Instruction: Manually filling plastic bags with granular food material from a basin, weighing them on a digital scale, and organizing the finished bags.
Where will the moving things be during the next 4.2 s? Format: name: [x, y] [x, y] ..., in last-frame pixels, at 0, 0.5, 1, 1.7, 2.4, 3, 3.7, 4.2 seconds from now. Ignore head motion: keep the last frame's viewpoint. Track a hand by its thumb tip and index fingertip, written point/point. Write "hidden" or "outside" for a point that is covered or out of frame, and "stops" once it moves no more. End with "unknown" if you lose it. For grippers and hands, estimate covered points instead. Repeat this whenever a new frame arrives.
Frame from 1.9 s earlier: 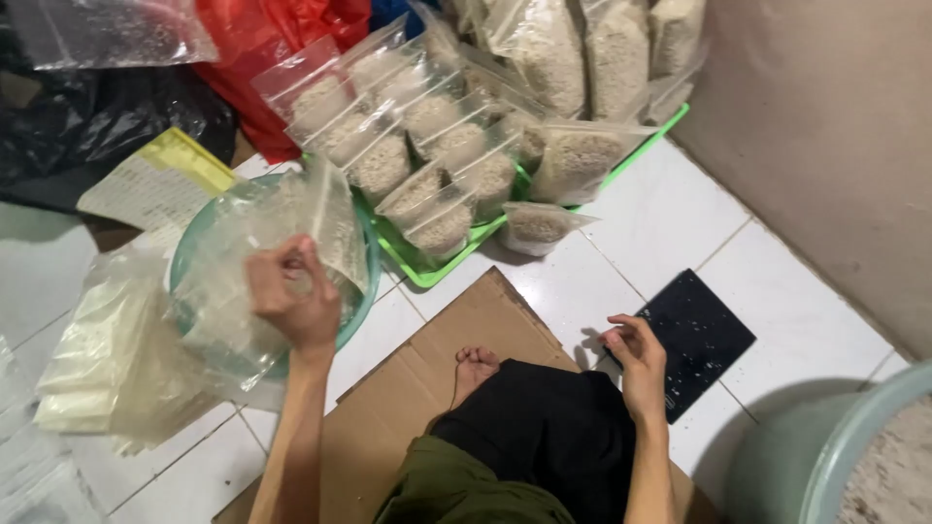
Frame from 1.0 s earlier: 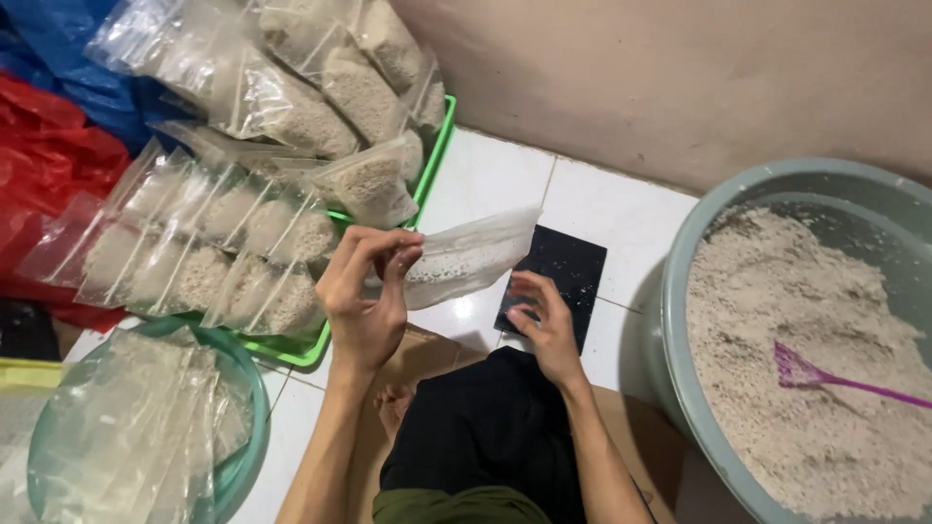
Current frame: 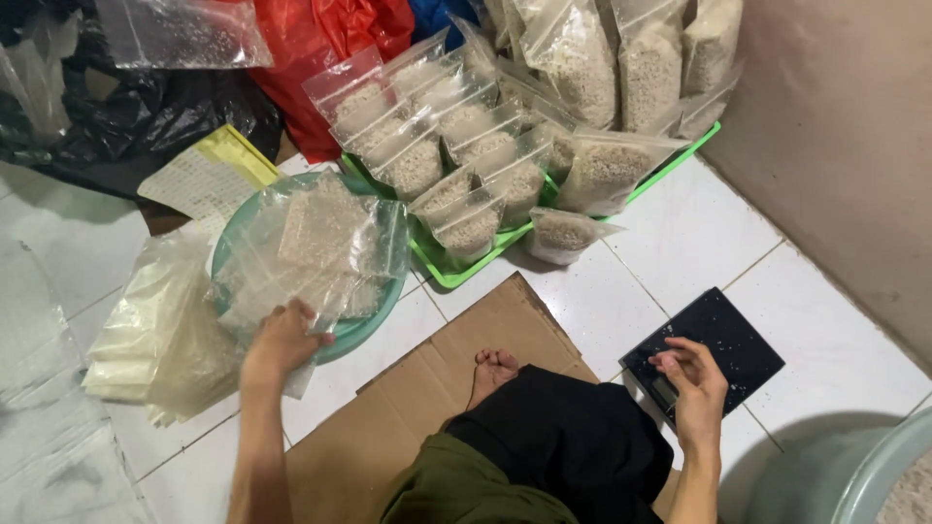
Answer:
clear zip bag: hidden [291, 293] [350, 281] [622, 271] [601, 226] [583, 230] [203, 144] [618, 251]
clear zip bag: hidden hidden hidden hidden [644, 221] [614, 226] [371, 231] [359, 275]
left hand: [329, 341]/[307, 318] [308, 303]/[315, 298] [318, 219]/[317, 207] [653, 249]/[675, 232] [529, 268]/[529, 264] [515, 261]/[515, 235] [203, 203]/[167, 207] [578, 257]/[565, 256]
right hand: [666, 358]/[667, 342] [662, 360]/[661, 345] [662, 363]/[664, 345] [617, 285]/[621, 272] [600, 290]/[594, 274] [592, 294]/[589, 274] [407, 320]/[437, 264] [625, 334]/[636, 314]

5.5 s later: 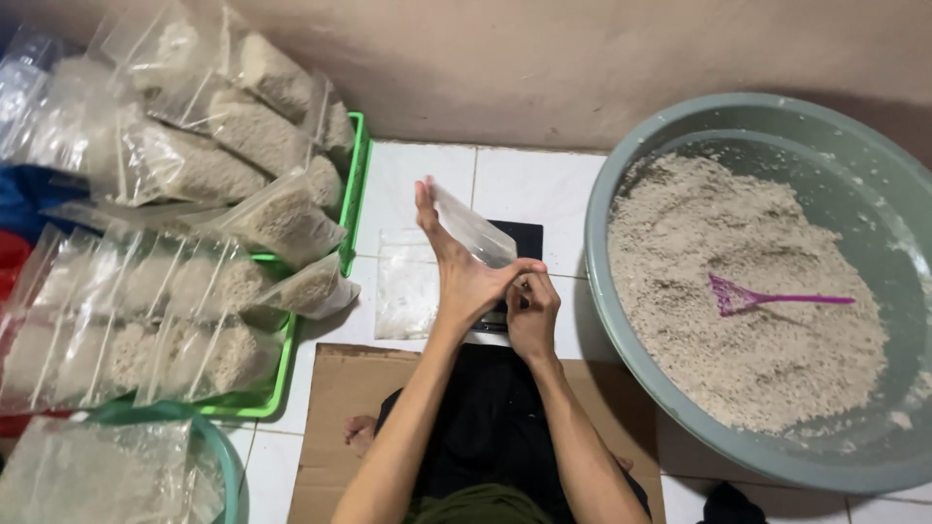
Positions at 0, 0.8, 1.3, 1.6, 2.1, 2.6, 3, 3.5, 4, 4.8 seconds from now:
clear zip bag: [473, 233] [605, 263] [822, 272] [820, 235] [778, 225] [773, 249] [770, 254] [776, 249] [781, 247] [770, 249]
purple plastic scoop: [750, 297] [750, 297] [750, 297] [750, 297] [744, 312] [825, 299] [901, 275] [909, 260] [754, 319] [883, 266]
left hand: [546, 264]/[421, 187] [597, 304]/[648, 228] [766, 337]/[909, 200] [783, 287]/[830, 173] [747, 271]/[800, 165] [738, 287]/[790, 202] [744, 301]/[789, 206] [747, 288]/[786, 201] [752, 287]/[793, 200] [734, 293]/[781, 201]
right hand: [514, 285]/[513, 286] [638, 280]/[631, 281] [845, 302]/[846, 313] [915, 272]/outside [783, 322]/[793, 332] [872, 320]/[866, 325] outside outside [787, 325]/[795, 329] outside

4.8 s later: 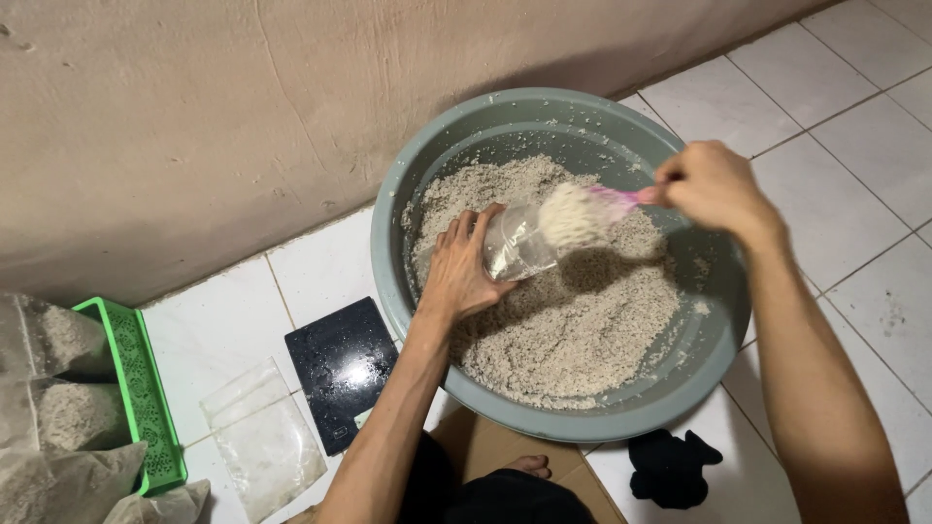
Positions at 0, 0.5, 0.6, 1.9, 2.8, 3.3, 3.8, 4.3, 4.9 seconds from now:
clear zip bag: [517, 243] [515, 240] [514, 239] [515, 238] [515, 237] [511, 230] [508, 229] [509, 226] [508, 233]
purple plastic scoop: [604, 205] [582, 187] [601, 184] [609, 219] [605, 190] [616, 226] [591, 189] [569, 220] [606, 181]
left hand: [516, 290]/[500, 203] [512, 283]/[496, 203] [513, 281]/[496, 202] [518, 282]/[495, 204] [514, 277]/[492, 208] [511, 271]/[487, 201] stops
right hand: [645, 196]/[656, 192] [629, 180]/[655, 178] [635, 177]/[663, 169] [661, 213]/[654, 218] [643, 173]/[673, 172] [641, 195]/[642, 199] [611, 194]/[623, 192] [591, 225]/[603, 227] [646, 175]/[658, 181]

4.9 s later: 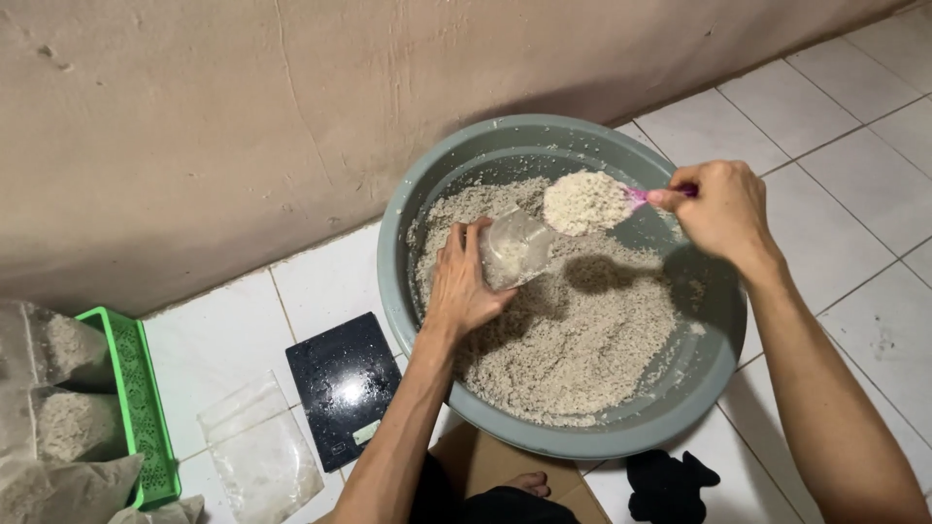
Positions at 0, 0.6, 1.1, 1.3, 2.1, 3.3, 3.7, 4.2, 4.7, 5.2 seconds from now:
clear zip bag: [515, 250] [506, 255] [500, 241] [507, 240] [506, 239] [508, 244] [505, 243] [501, 226] [498, 244] [500, 251]
purple plastic scoop: [612, 201] [519, 226] [600, 190] [573, 191] [579, 240] [574, 181] [531, 278] stops
left hand: [515, 291]/[488, 217] [511, 287]/[488, 221] [510, 278]/[471, 214] [514, 281]/[476, 212] [513, 275]/[478, 210] [514, 276]/[475, 218] [517, 279]/[478, 219] [523, 257]/[472, 192] [515, 274]/[482, 218] [517, 285]/[485, 222]
right hand: [650, 196]/[662, 202] [562, 221]/[570, 216] [625, 197]/[636, 185] [594, 204]/[601, 190] [607, 240]/[614, 240] [587, 148]/[662, 181] [545, 281]/[558, 270] [540, 276]/[551, 279] [543, 279]/[552, 284] [545, 274]/[557, 285]

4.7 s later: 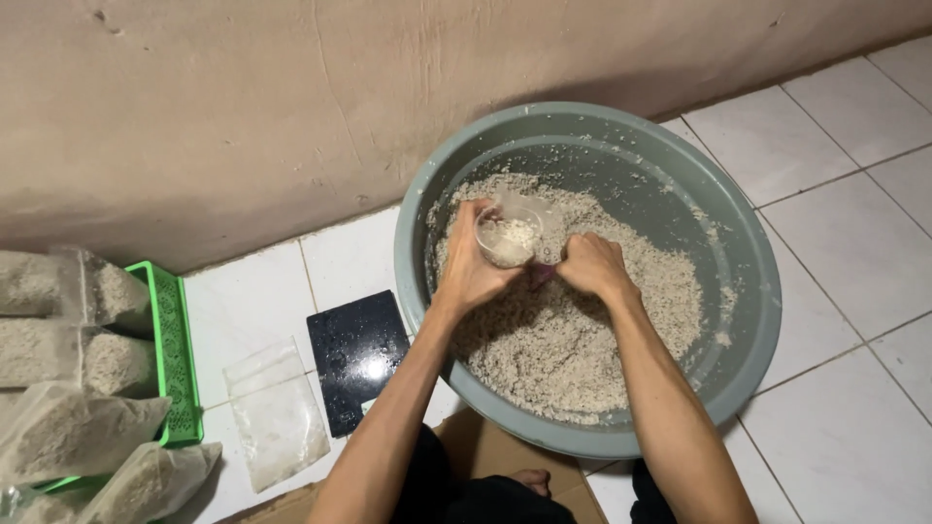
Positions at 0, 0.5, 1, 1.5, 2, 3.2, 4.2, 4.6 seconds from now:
clear zip bag: [511, 233] [513, 241] [519, 251] [522, 250] [523, 255] [521, 246] [518, 252] [522, 246]
purple plastic scoop: [542, 272] [542, 273] [573, 264] [584, 259] [598, 235] [606, 247] [557, 227] [620, 212]
left hand: [527, 265]/[497, 205] [527, 276]/[500, 209] [527, 279]/[501, 225] [524, 288]/[506, 222] [525, 288]/[505, 227] [523, 281]/[501, 221] stops
right hand: [559, 274]/[569, 280] [562, 269]/[573, 281] [608, 266]/[607, 276] [620, 261]/[623, 269] [631, 247]/[638, 256] [654, 255]/[664, 262] [629, 203]/[643, 209] [697, 203]/[721, 224]

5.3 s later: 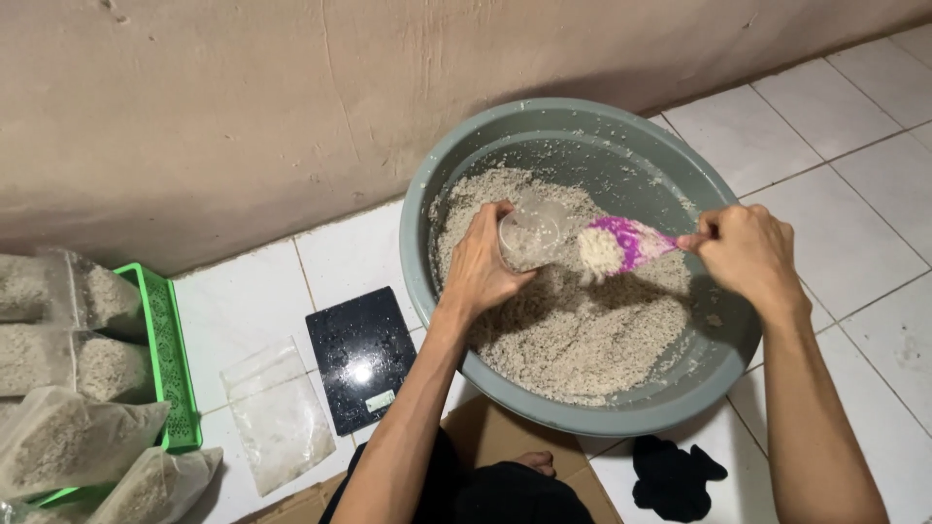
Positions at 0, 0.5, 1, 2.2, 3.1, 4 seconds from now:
clear zip bag: [534, 233] [537, 233] [529, 238] [545, 208] [588, 189] [567, 204]
purple plastic scoop: [626, 245] [623, 192] [600, 207] [634, 285] stops
left hand: [540, 272]/[509, 208] [541, 274]/[510, 204] [537, 274]/[511, 208] [587, 226]/[552, 172] [546, 205]/[525, 193] [552, 202]/[540, 168]
right hand: [683, 235]/[699, 260] [685, 188]/[717, 212] [674, 191]/[688, 204] [538, 301]/[548, 242] [517, 242]/[553, 200] [560, 246]/[591, 197]

